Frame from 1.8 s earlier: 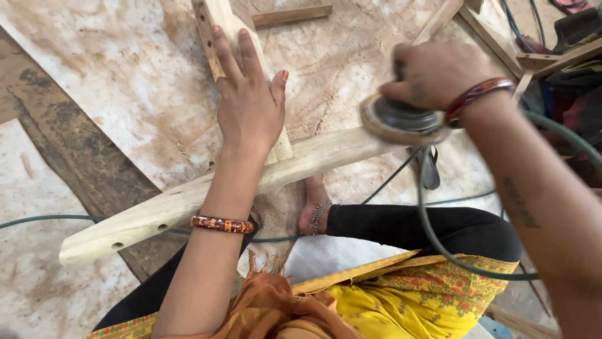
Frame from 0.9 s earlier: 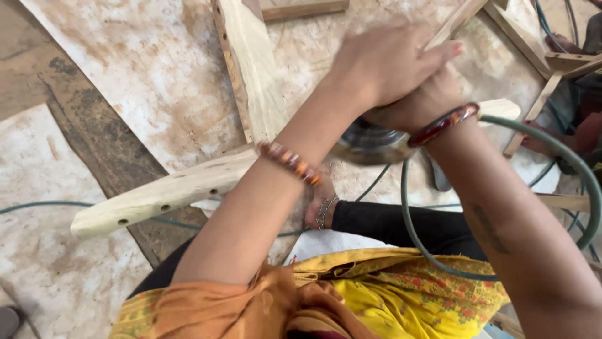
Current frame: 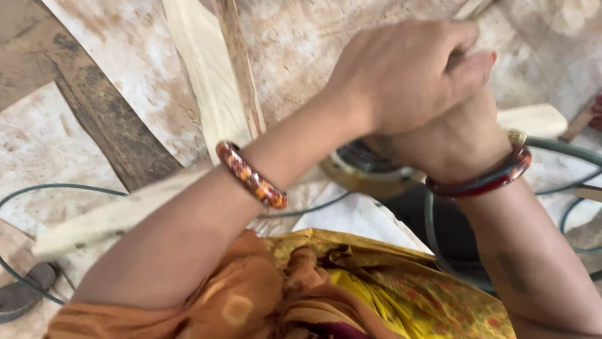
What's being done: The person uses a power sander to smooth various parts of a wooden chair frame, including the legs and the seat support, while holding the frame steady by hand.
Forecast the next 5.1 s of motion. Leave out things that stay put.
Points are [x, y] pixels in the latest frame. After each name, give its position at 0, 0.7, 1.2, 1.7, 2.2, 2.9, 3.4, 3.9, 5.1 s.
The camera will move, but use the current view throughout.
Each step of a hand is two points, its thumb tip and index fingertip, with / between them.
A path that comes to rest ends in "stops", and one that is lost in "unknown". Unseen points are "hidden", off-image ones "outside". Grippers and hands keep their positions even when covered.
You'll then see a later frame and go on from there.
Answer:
round power sander with green hose: [374, 162] [478, 142] [349, 153] [502, 152] [367, 129] [513, 121] [372, 153] [533, 198] hidden
pale wooden chair frame: [218, 94] [218, 94] [218, 94] [218, 94] [218, 94] [218, 94] [218, 94] [196, 107] [195, 116]
left hand: [482, 67]/[444, 78] outside/[585, 58] [440, 39]/[403, 65] outside/[583, 87] [469, 31]/[439, 47] outside [497, 60]/[467, 61] [236, 146]/[215, 144] [265, 225]/[244, 227]
right hand: [370, 111]/[380, 75] [481, 85]/[507, 28] [339, 103]/[347, 50] [493, 112]/[512, 64] [355, 84]/[372, 40] [514, 72]/[546, 19] [366, 105]/[386, 61] [504, 196]/[561, 132] unknown

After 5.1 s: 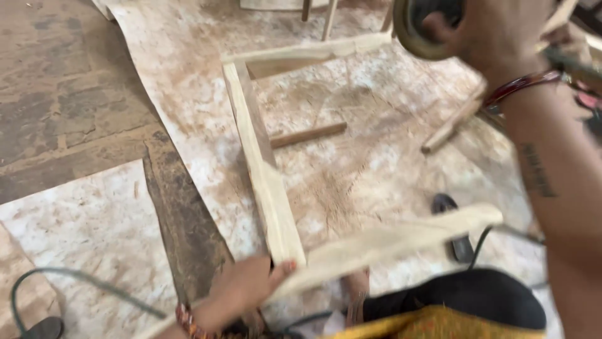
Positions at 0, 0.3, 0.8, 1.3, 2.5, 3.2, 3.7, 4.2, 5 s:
round power sander with green hose: [431, 21] [360, 51] [318, 36] [311, 48] [293, 65] [294, 64] [277, 76] [297, 68] [382, 52]
pale wooden chair frame: [267, 184] [263, 191] [264, 155] [264, 160] [265, 160] [265, 162] [260, 162] [267, 161] [266, 158]
left hand: [291, 266]/[270, 277] [274, 254]/[256, 231] [263, 134]/[252, 139] [263, 136]/[248, 140] [265, 134]/[246, 138] [265, 136]/[250, 139] [261, 136]/[246, 140] [269, 136]/[256, 136] [266, 139]/[250, 138]
right hand: [432, 31]/[458, 6] [358, 57]/[374, 36] [322, 41]/[332, 26] [309, 53]/[320, 42] [288, 72]/[298, 61] [290, 70]/[301, 58] [274, 85]/[282, 77] [291, 76]/[302, 63] [388, 40]/[405, 23]

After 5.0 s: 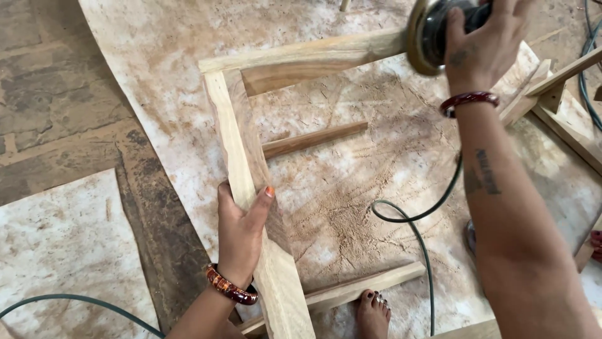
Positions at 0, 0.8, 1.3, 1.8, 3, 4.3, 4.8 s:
round power sander with green hose: [442, 32] [374, 43] [387, 36] [310, 55] [302, 66] [272, 72] [268, 78]
pale wooden chair frame: [269, 240] [265, 239] [262, 233] [272, 242] [268, 247] [276, 247] [273, 252]
left hand: [267, 191]/[245, 173] [262, 188]/[241, 169] [256, 184]/[234, 166] [266, 192]/[252, 177] [262, 194]/[251, 178] [267, 198]/[253, 178] [264, 199]/[248, 176]
right hand: [455, 11]/outside [370, 50]/[392, 33] [394, 25]/outside [304, 64]/[323, 48] [304, 98]/[309, 55] [282, 95]/[280, 48] [277, 100]/[281, 62]

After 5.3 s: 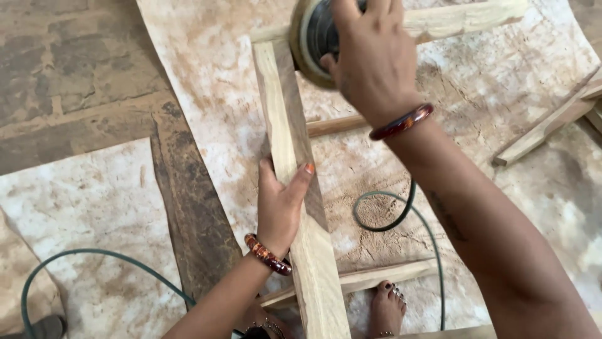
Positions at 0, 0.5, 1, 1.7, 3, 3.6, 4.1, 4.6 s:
round power sander with green hose: [324, 36] [371, 42] [378, 43] [387, 43] [430, 40] [353, 38] [413, 34] [452, 36]
left hand: [307, 164]/[291, 148] [303, 158]/[292, 146] [305, 157]/[292, 144] [303, 160]/[287, 146] [302, 156]/[290, 140] [297, 163]/[284, 151] [294, 167]/[280, 150] [298, 160]/[284, 148]
right hand: [328, 58]/[339, 13] [374, 54]/[397, 20] unknown

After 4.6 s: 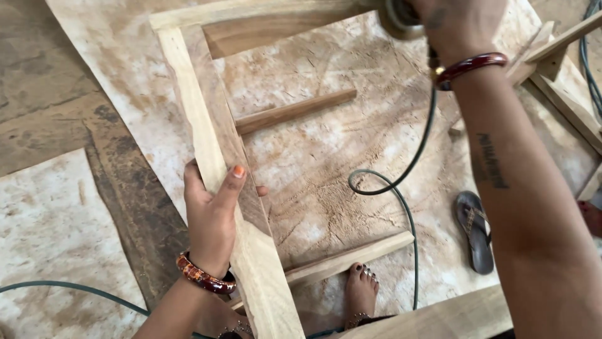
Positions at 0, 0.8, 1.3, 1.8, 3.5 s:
round power sander with green hose: [403, 15] [271, 48] [379, 10] [359, 26] hidden
pale wooden chair frame: [248, 226] [253, 226] [246, 233] [248, 229] [249, 238]
right hand: outside [274, 74]/[283, 34] [379, 3]/outside [346, 2]/[371, 9] unknown

